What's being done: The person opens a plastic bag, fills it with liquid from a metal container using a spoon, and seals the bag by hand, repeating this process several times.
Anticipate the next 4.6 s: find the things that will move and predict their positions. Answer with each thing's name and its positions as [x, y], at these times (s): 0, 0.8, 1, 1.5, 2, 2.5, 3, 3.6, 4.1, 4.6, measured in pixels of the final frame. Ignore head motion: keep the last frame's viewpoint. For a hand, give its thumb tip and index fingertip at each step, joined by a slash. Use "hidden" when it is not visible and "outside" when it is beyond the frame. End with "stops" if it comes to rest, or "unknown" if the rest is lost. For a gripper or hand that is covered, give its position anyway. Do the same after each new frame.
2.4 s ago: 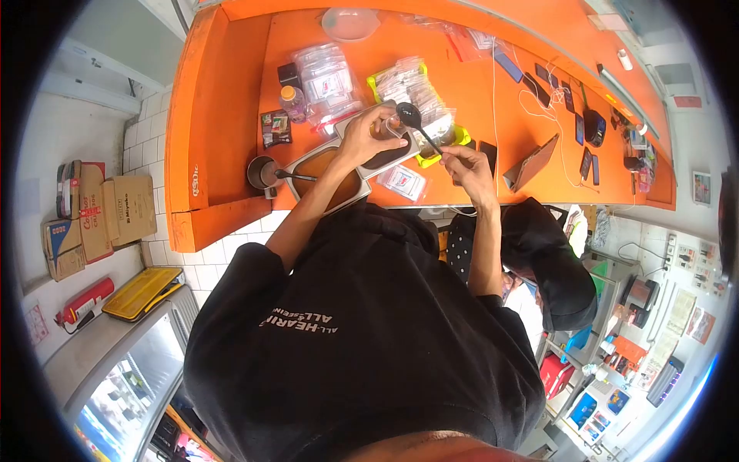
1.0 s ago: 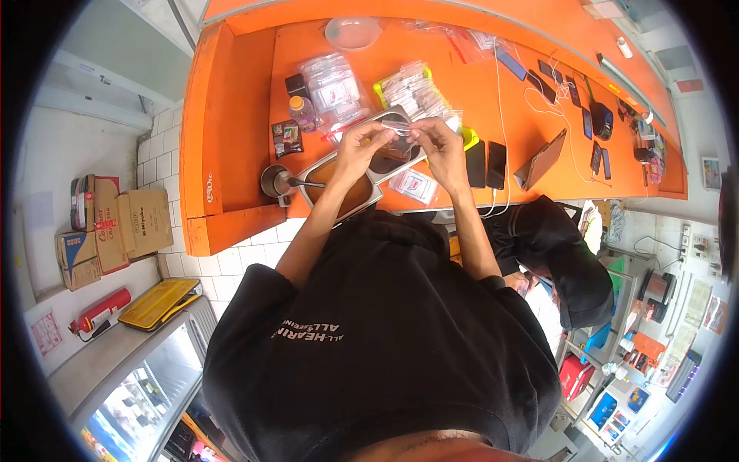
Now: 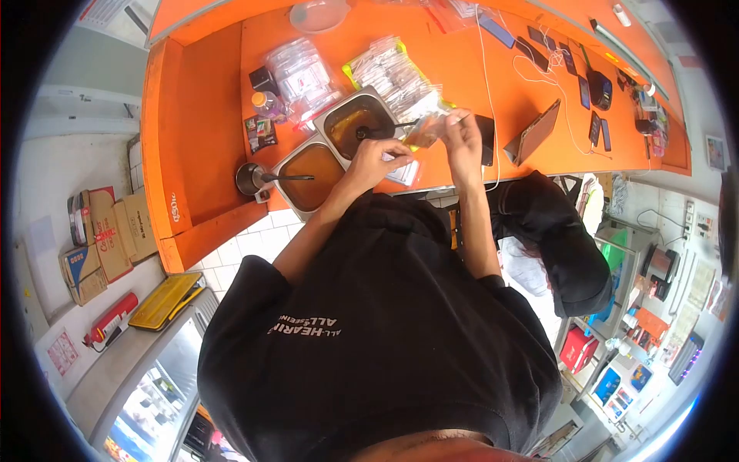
steel pan of dark brown liquid: [358, 125] [358, 125] [358, 125] [354, 129] [364, 139] [377, 150] [378, 151] [370, 146] stops
small labelled pack of empty zip bags: [403, 172] [403, 172] [403, 172] [403, 172] hidden hidden hidden [412, 184] [416, 180] [412, 177]
left hand: [411, 157]/[409, 148] [411, 232]/[426, 220] [347, 158]/[343, 153] [295, 206]/[297, 207] [289, 201]/[290, 202] [269, 199]/[275, 196] [269, 187]/[273, 185] [275, 187]/[279, 185] [328, 199]/[331, 198] [401, 225]/[399, 223]
right hand: [447, 115]/[444, 112] [439, 124]/[440, 125] [420, 160]/[420, 163] [383, 141]/[378, 142] [397, 149]/[389, 154] [412, 146]/[409, 152] [405, 154]/[408, 156] [419, 169]/[423, 166] [439, 196]/[442, 192] [430, 186]/[432, 188]

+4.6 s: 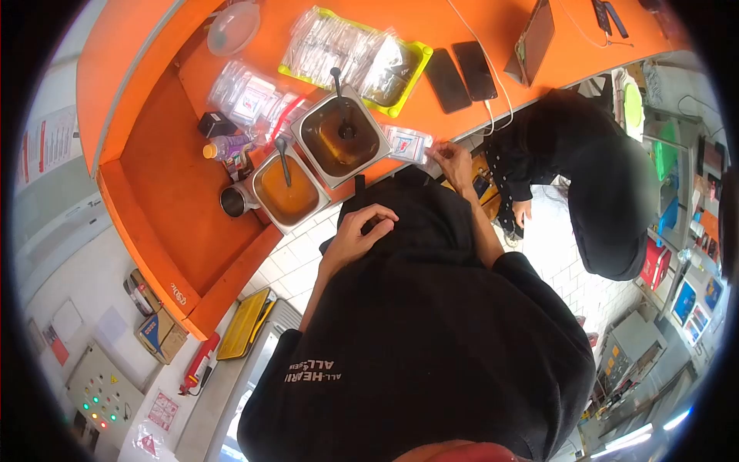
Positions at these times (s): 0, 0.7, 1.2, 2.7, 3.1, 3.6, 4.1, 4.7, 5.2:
small clear zip bag: hidden hidden [415, 143] [442, 125] [433, 125] [434, 133] [421, 170] [415, 173] [402, 186]
left hand: [393, 222]/[393, 218] [426, 176]/[420, 171] [425, 175]/[415, 170] [439, 129]/[437, 113] [403, 117]/[402, 131] [424, 144]/[421, 149] [421, 169]/[414, 168] [409, 173]/[400, 180] [406, 163]/[401, 163]
right hand: [429, 149]/[435, 149] [426, 140]/[429, 139] [423, 138]/[429, 137] [465, 106]/[457, 120] [466, 105]/[447, 106] [458, 113]/[445, 112] [424, 161]/[420, 157] [421, 157]/[422, 157] [420, 174]/[416, 174]

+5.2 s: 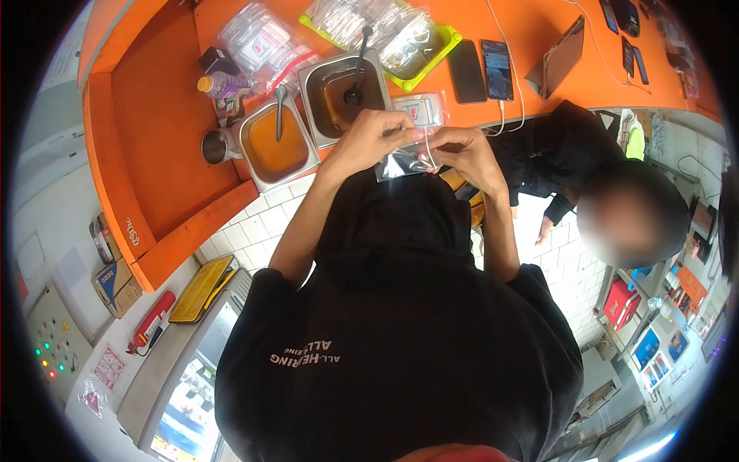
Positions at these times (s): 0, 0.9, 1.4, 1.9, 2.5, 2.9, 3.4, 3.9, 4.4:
black ladle: [359, 67] [359, 67] [360, 89] [364, 68] [375, 82] [376, 83] [385, 90] [382, 109] [378, 117]
steel pan of dark brown liquid: [344, 97] [344, 97] [344, 97] [353, 95] [357, 89] [357, 87] [357, 85] [356, 91] [357, 97]
small clear zip bag: [406, 157] [360, 134] [349, 159] [347, 150] [343, 142] [345, 139] [341, 128] [343, 149] [349, 160]
left hand: [417, 133]/[410, 133] [379, 140]/[366, 117] [343, 136]/[343, 131] [357, 135]/[346, 128] [360, 128]/[340, 116] [362, 124]/[343, 117] [360, 112]/[343, 106] [360, 143]/[344, 130] [366, 155]/[356, 137]
right hand: [427, 149]/[424, 148] [399, 58]/[411, 33] [364, 66]/[370, 64] [392, 62]/[382, 56] [398, 81]/[396, 81] [399, 77]/[397, 78] [407, 78]/[399, 70] [408, 96]/[400, 95] [405, 108]/[400, 111]

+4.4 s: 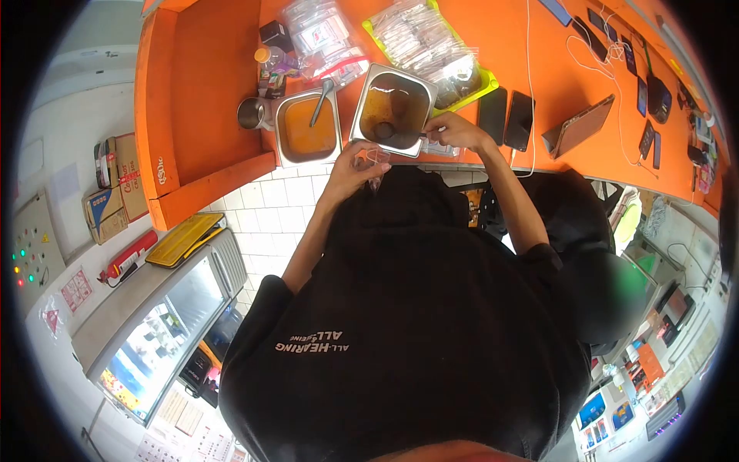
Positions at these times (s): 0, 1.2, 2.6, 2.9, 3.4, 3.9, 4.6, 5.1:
black ladle: [404, 133] [414, 108] [401, 143] [388, 152] [384, 138] [388, 140] [398, 131] [395, 124]
steel pan of dark brown liquid: [393, 111] [381, 121] stops
small clear zip bag: [372, 165] [357, 93] [379, 110] [381, 114] [369, 88] [364, 93] [351, 94] [363, 102]
left hand: [388, 166]/[383, 148] [375, 90]/[361, 72] [400, 112]/[402, 100] [399, 119]/[402, 101] [391, 92]/[390, 81] [384, 95]/[384, 85] [367, 102]/[359, 68] [378, 118]/[370, 80]
right hand: [431, 134]/[425, 134] [446, 119]/[438, 112] [418, 158]/[419, 151] [401, 156]/[405, 154] [401, 157]/[397, 155] [407, 161]/[404, 156] [417, 156]/[414, 148] [415, 157]/[412, 148]

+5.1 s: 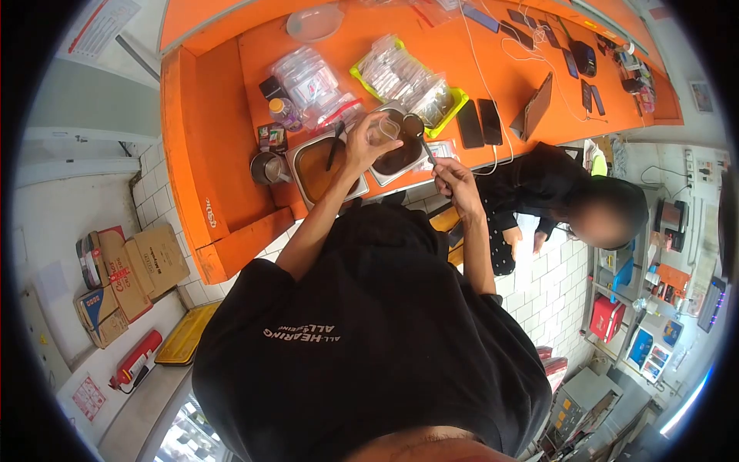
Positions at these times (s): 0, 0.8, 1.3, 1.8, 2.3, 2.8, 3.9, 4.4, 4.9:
black ladle: [421, 139] [419, 138] [418, 132] [421, 120] [411, 153] hidden hidden [429, 130] [429, 130]
small clear zip bag: [385, 131] [394, 130] [388, 125] [388, 119] [375, 117] [388, 122] [411, 130] [448, 100] hidden
left hand: [401, 140]/[386, 111] [407, 141]/[397, 114] [403, 136]/[394, 110] [401, 129]/[391, 103] [390, 124]/[377, 96] [389, 111]/[385, 95] [408, 115]/[407, 109] [344, 111]/[362, 121] [405, 93]/[407, 100]
right hand: [438, 164]/[432, 159] [434, 162]/[429, 153] [435, 153]/[430, 145] [438, 140]/[431, 135] [424, 151]/[425, 149] [407, 108]/[408, 104] [435, 118]/[435, 117] [462, 89]/[460, 86] [409, 135]/[408, 131]

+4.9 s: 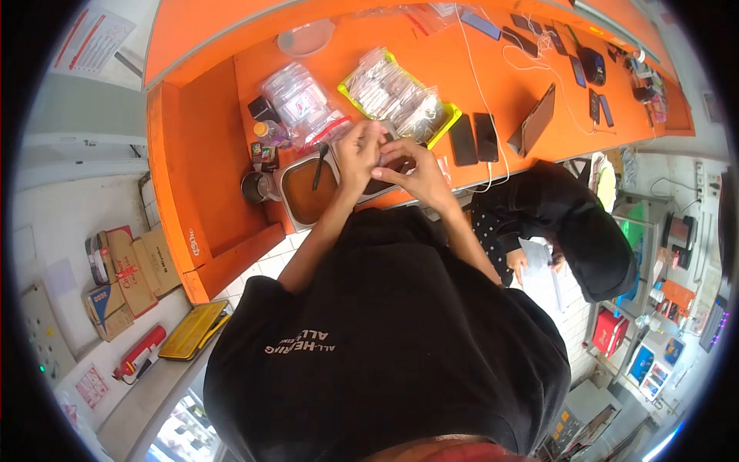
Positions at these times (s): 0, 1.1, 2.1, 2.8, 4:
black ladle: [404, 157] [404, 157] [404, 157] [396, 161] [406, 173]
small clear zip bag: hidden [418, 167] [401, 194] [345, 144] [371, 158]
left hand: [377, 120]/[382, 126] [425, 171]/[416, 173] [404, 211]/[411, 173] [364, 152]/[350, 133] [387, 158]/[380, 151]
right hand: [379, 166]/[380, 161] [429, 175]/[427, 169] [406, 197]/[407, 181] [405, 143]/[419, 139] [418, 184]/[413, 176]

